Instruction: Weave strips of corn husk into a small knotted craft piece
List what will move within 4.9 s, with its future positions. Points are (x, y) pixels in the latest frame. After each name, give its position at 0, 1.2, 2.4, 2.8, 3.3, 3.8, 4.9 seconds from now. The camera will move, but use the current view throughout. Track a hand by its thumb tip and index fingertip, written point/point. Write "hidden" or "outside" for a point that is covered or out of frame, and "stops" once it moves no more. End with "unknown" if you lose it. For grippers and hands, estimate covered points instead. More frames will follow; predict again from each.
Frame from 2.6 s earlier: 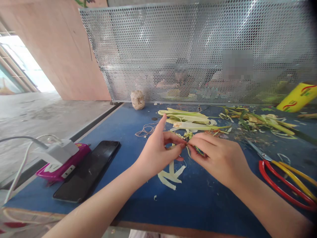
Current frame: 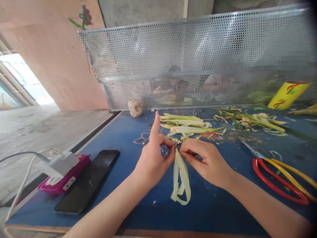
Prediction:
knotted corn husk strips: (179, 169) (169, 156) (167, 154) (167, 153) (167, 152) (174, 156) (171, 155)
left hand: (173, 149)/(158, 115) (177, 141)/(166, 122) (180, 147)/(162, 121) (179, 146)/(162, 120) (179, 146)/(167, 125) (183, 159)/(182, 134) (175, 149)/(170, 126)
right hand: (183, 152)/(185, 160) (181, 150)/(182, 145) (185, 146)/(181, 149) (184, 144)/(182, 146) (205, 136)/(201, 136) (191, 156)/(193, 159) (228, 160)/(230, 166)

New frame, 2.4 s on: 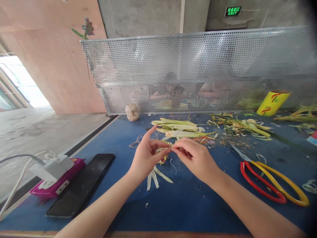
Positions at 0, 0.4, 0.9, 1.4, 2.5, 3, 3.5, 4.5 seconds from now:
knotted corn husk strips: (159, 157) (160, 157) (160, 155) (167, 160) (163, 158) (163, 153) (165, 158) (158, 157)
red and yellow handled scissors: (260, 172) (260, 172) (260, 172) (260, 172) (260, 172) (254, 168) (253, 166) (243, 155)
left hand: (172, 150)/(157, 126) (171, 150)/(157, 125) (171, 149)/(161, 129) (175, 162)/(175, 139) (167, 153)/(162, 131) (170, 151)/(163, 131) (171, 156)/(171, 137) (170, 148)/(159, 132)
right hand: (177, 150)/(173, 152) (176, 148)/(174, 150) (195, 140)/(192, 140) (182, 159)/(184, 162) (217, 163)/(219, 169) (264, 180)/(264, 176) (267, 177)/(266, 170) (235, 157)/(250, 154)

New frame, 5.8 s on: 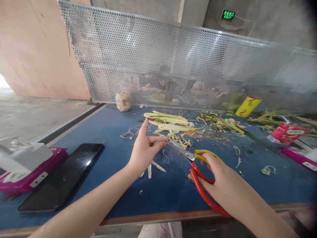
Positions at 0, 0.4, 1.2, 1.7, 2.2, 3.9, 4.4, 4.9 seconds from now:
knotted corn husk strips: (154, 151) (153, 152) (153, 152) (154, 152) (156, 147) (202, 143) stops
red and yellow handled scissors: (200, 167) (198, 165) (198, 167) (199, 168) (199, 171) hidden hidden (256, 169)
left hand: (166, 143)/(147, 120) (167, 143)/(143, 124) (168, 142)/(144, 124) (168, 143)/(144, 122) (170, 143)/(145, 119) (225, 136)/(213, 110) stops
right hand: (193, 170)/(197, 159) (192, 170)/(199, 162) (192, 170)/(203, 170) (193, 173)/(202, 171) (193, 175)/(193, 168) unknown

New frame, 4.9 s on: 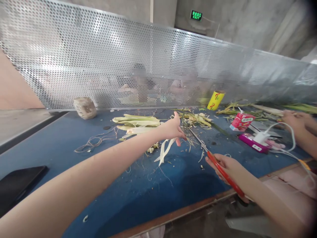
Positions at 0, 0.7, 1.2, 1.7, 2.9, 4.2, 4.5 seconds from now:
knotted corn husk strips: (167, 147) (137, 209) (140, 196) (139, 196) (116, 184) (114, 152) (123, 149)
red and yellow handled scissors: (215, 163) (193, 151) stops
left hand: (186, 137)/(176, 112) (131, 201)/(152, 187) (132, 196)/(147, 187) (133, 198)/(146, 190) (126, 160)/(126, 145) (62, 146)/(107, 128) (106, 144)/(116, 141)
right hand: (206, 157)/(211, 165) (171, 146)/(170, 145) (147, 146)/(145, 149) (147, 137)/(148, 139) (126, 165)/(128, 165) (121, 158)/(123, 167) (123, 156)/(120, 163)

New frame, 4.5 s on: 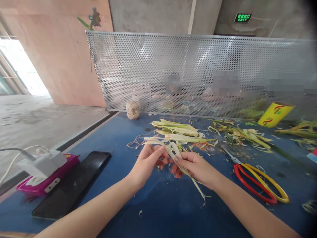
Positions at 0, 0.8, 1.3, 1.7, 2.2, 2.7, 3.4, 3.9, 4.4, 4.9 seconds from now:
knotted corn husk strips: (174, 152) (169, 157) (168, 153) (172, 158) (172, 154) (169, 162) (171, 166) (175, 168) (168, 170) (168, 166)
left hand: (163, 144)/(167, 142) (153, 141)/(151, 130) (160, 148)/(152, 132) (171, 156)/(157, 137) (166, 153)/(144, 131) (168, 156)/(150, 138) (166, 156)/(158, 140) (171, 157)/(163, 139) (168, 159)/(164, 138) (166, 156)/(164, 139)
right hand: (174, 159)/(169, 164) (177, 151)/(170, 151) (179, 153)/(173, 152) (183, 162)/(177, 161) (182, 162)/(174, 146) (179, 167)/(167, 155) (180, 159)/(172, 154) (185, 162)/(177, 164) (184, 179)/(173, 163) (174, 171)/(169, 152)

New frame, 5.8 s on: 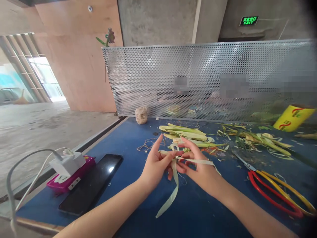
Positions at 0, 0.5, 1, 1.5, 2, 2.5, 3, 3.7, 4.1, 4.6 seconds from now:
knotted corn husk strips: (174, 160) (176, 161) (180, 164) (185, 161) (178, 157) (177, 156) (176, 156) (177, 155) (180, 161) (183, 162)
left hand: (177, 152)/(163, 135) (180, 154)/(158, 131) (180, 158)/(162, 132) (185, 165)/(168, 135) (186, 164)/(168, 136) (180, 163)/(163, 137) (173, 153)/(161, 137) (179, 152)/(162, 133) (187, 162)/(166, 136) (188, 166)/(166, 141)
right hand: (180, 163)/(180, 141) (176, 174)/(180, 181) (181, 163)/(185, 209) (194, 144)/(191, 166) (190, 152)/(185, 151) (186, 165)/(183, 166) (180, 158)/(174, 179) (186, 156)/(184, 167) (183, 158)/(178, 155) (185, 156)/(185, 159)

